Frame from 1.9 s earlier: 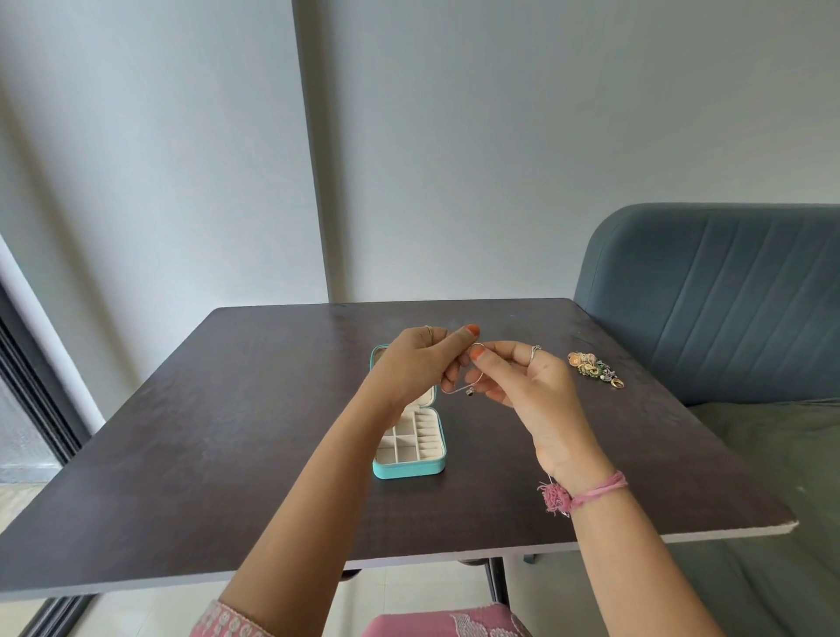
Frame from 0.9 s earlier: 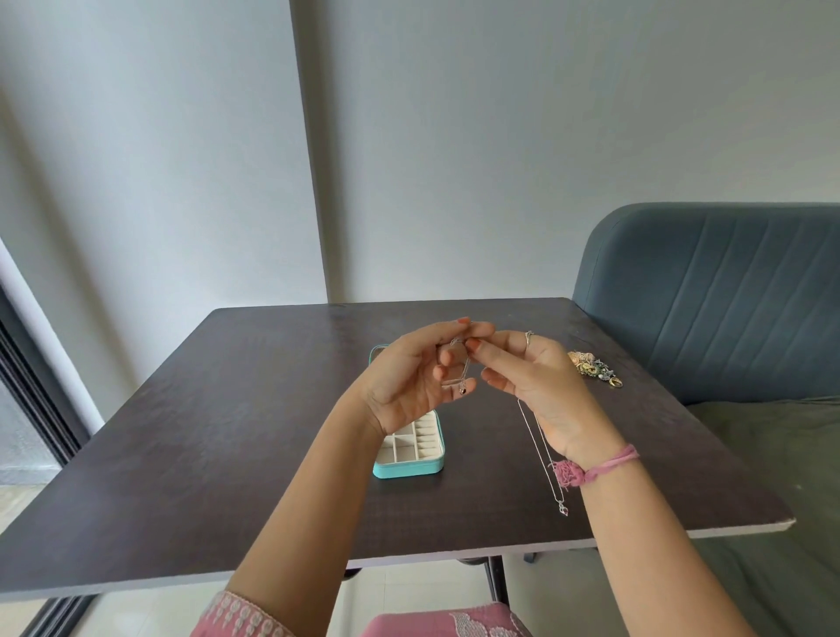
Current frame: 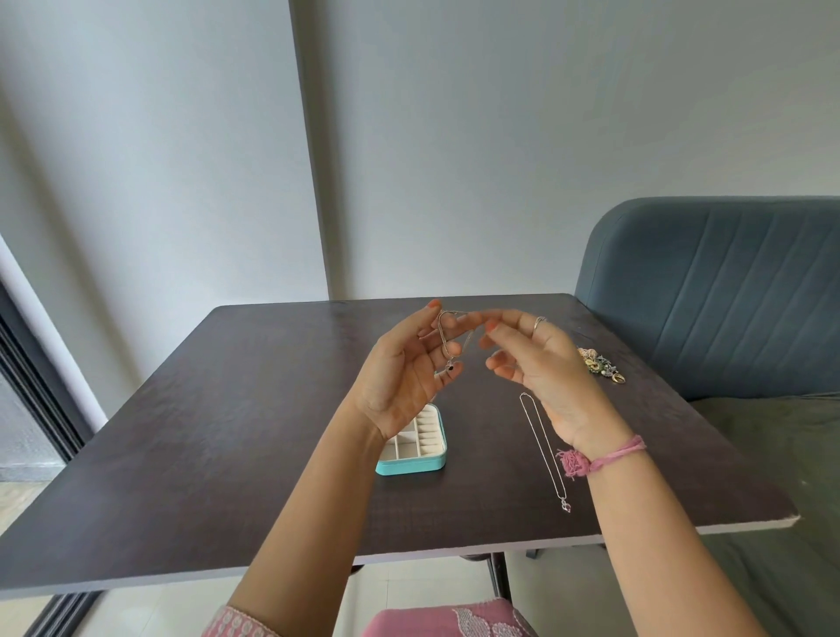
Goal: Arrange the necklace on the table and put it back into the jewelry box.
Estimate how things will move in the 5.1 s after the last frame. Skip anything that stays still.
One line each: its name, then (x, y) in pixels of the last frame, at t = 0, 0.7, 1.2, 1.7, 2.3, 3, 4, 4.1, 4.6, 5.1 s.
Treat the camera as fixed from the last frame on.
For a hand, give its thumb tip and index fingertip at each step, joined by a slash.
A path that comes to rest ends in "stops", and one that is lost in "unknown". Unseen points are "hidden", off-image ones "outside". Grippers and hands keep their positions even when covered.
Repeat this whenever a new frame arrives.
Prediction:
silver necklace with dark pendant: (448, 345) (435, 344) (432, 322) (413, 334) (406, 364) (404, 379) stops
turquoise jewelry box: (416, 428) (416, 428) (416, 428) (416, 428) (416, 428) (404, 404) stops
left hand: (444, 305)/(460, 326) (435, 321)/(453, 338) (403, 330)/(427, 320) (359, 341)/(362, 337) (372, 375)/(361, 361) (391, 371)/(386, 350) (394, 364)/(384, 345) (398, 357)/(386, 343) stops
right hand: (487, 324)/(474, 319) (444, 318)/(434, 317) (430, 294)/(421, 291) (418, 310)/(409, 310) (407, 344)/(401, 346) (408, 355)/(405, 354) (403, 354)/(418, 340) (403, 352)/(419, 337) (401, 349)/(423, 334) (403, 357)/(429, 339)

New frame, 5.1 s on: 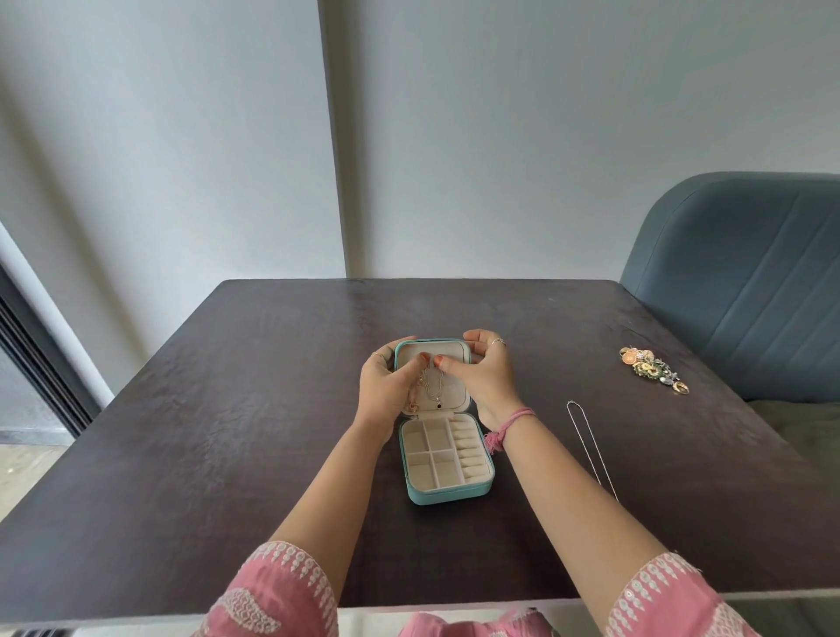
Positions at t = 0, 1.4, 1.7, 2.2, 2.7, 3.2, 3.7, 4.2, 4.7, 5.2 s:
silver necklace with small charm: (595, 457) (595, 457) (595, 457) (595, 457) (595, 457) (595, 457) (595, 457) (601, 475) (605, 469) (662, 443)
turquoise jewelry box: (441, 420) (450, 430) (454, 435) (481, 464) (526, 484) stops
left hand: (422, 356)/(419, 341) (417, 387)/(420, 364) (394, 386)/(386, 383) (401, 405)/(399, 400) (399, 389)/(388, 368) (405, 361)/(398, 337) (434, 352)/(432, 327) (470, 346)/(472, 320) (509, 355)/(513, 330) (602, 334)/(644, 391)
right hand: (435, 356)/(465, 335) (445, 389)/(467, 344) (470, 381)/(483, 355) (474, 399)/(479, 374) (484, 397)/(482, 377) (598, 403)/(601, 413) (583, 403)/(594, 396) (572, 398)/(571, 396) (589, 388)/(575, 396) (637, 334)/(625, 340)

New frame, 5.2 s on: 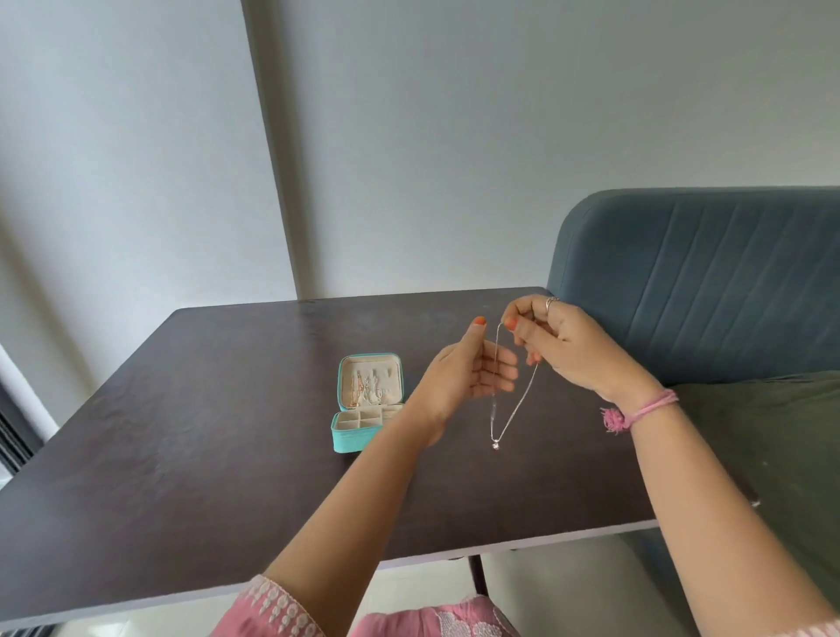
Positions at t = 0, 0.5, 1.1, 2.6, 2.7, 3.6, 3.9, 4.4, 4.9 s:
silver necklace with small charm: (507, 391) (475, 376) (482, 366) (454, 360) (451, 360) (437, 352) (431, 357) (407, 349) (393, 341)
left hand: (483, 321)/(518, 363) (445, 290)/(465, 280) (470, 326)/(498, 345) (462, 328)/(476, 350) (461, 328)/(467, 352) (449, 312)/(485, 325) (440, 319)/(459, 327) (421, 310)/(431, 320) (402, 302)/(417, 322)
right hand: (510, 320)/(502, 325) (485, 368)/(469, 367) (481, 315)/(474, 331) (467, 332)/(457, 343) (463, 331)/(453, 338) (461, 334)/(454, 341) (455, 335)/(453, 339) (451, 321)/(446, 316) (415, 321)/(412, 321)

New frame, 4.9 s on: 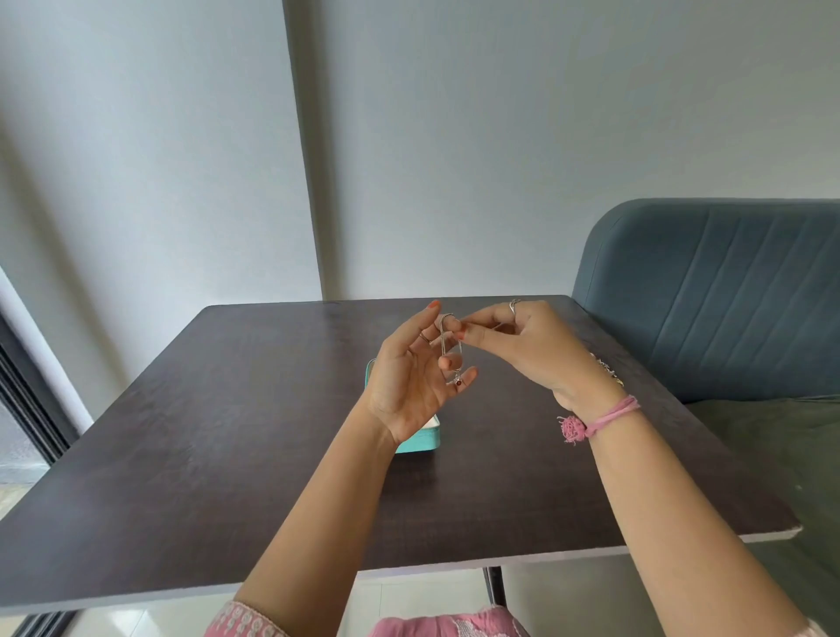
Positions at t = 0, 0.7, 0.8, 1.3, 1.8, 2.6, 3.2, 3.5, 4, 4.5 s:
silver necklace with small charm: (451, 347) (409, 347) (406, 346) (396, 346) (393, 335) (417, 388) stops
turquoise jewelry box: (420, 437) (420, 437) (420, 437) (420, 437) (420, 437) (401, 414) stops
left hand: (442, 307)/(457, 328) (408, 311)/(418, 318) (405, 310)/(417, 319) (388, 312)/(397, 318) (378, 333)/(387, 329) (376, 361)/(388, 367) (370, 370)/(379, 367) stops
right hand: (453, 326)/(449, 326) (418, 322)/(411, 328) (410, 322)/(404, 325) (396, 318)/(393, 323) (389, 315)/(390, 321) (411, 366)/(414, 375) (420, 360)/(428, 368) (422, 357)/(424, 361) (417, 357)/(435, 349) (412, 354)/(432, 343)

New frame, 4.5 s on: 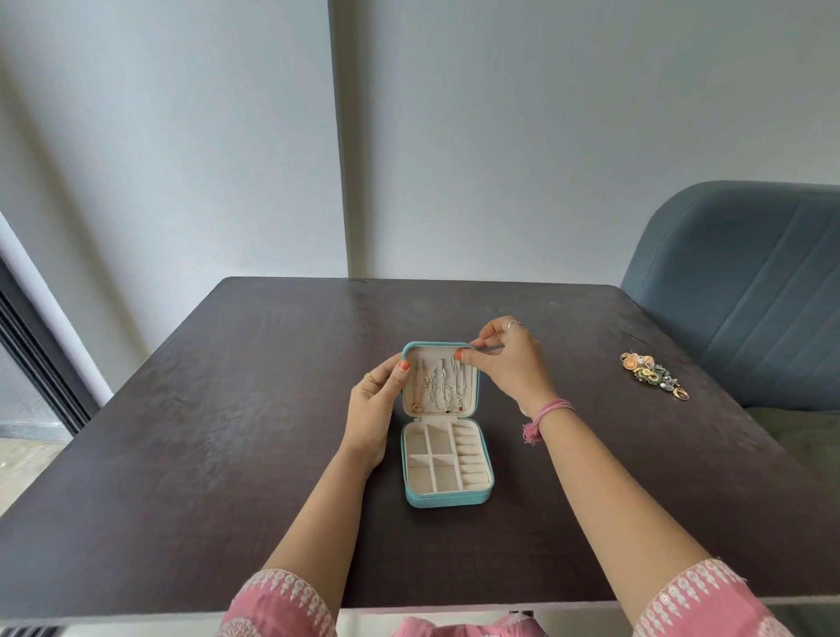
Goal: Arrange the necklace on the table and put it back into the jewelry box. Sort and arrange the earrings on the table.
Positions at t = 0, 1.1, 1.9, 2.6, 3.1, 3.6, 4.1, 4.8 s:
pile of earrings and rings: (652, 374) (652, 374) (652, 374) (652, 374) (652, 374) (643, 370) (632, 391) (625, 464)
left hand: (409, 367)/(418, 357) (403, 366)/(406, 358) (421, 393)/(451, 398) (465, 343)/(436, 321) (617, 369)/(594, 349) (641, 355)/(641, 340) (632, 386)/(635, 375) (587, 470)/(583, 429)
right hand: (456, 351)/(480, 339) (485, 402)/(490, 377) (490, 416)/(493, 392) (608, 394)/(599, 373) (704, 393)/(692, 372) (662, 363)/(654, 352) (649, 391)/(639, 373) (702, 485)/(685, 444)

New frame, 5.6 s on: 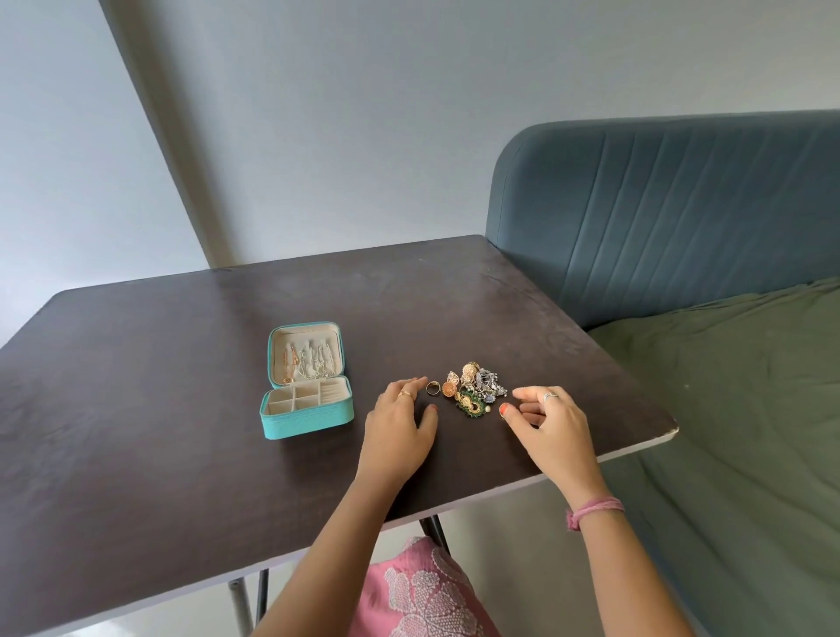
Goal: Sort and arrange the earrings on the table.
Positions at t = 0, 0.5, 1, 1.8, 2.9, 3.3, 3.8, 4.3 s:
gold ring: (433, 387) (432, 385) (411, 373) (407, 378) stops
gold ring: (507, 407) (508, 410) (503, 411) (502, 425) (413, 346) (393, 358) stops
left hand: (431, 400)/(423, 369) (433, 384)/(433, 371) (405, 370)/(405, 360) (413, 384)/(409, 362) (455, 425)/(460, 414) (454, 427)/(463, 418) (451, 423)/(450, 405) (452, 400)/(446, 379)
right hand: (507, 406)/(512, 395) (504, 412)/(507, 402) (502, 414)/(503, 409) (501, 426)/(501, 419) (415, 351)/(414, 349) (398, 351)/(393, 355) (471, 377)/(460, 375) (492, 384)/(484, 377)

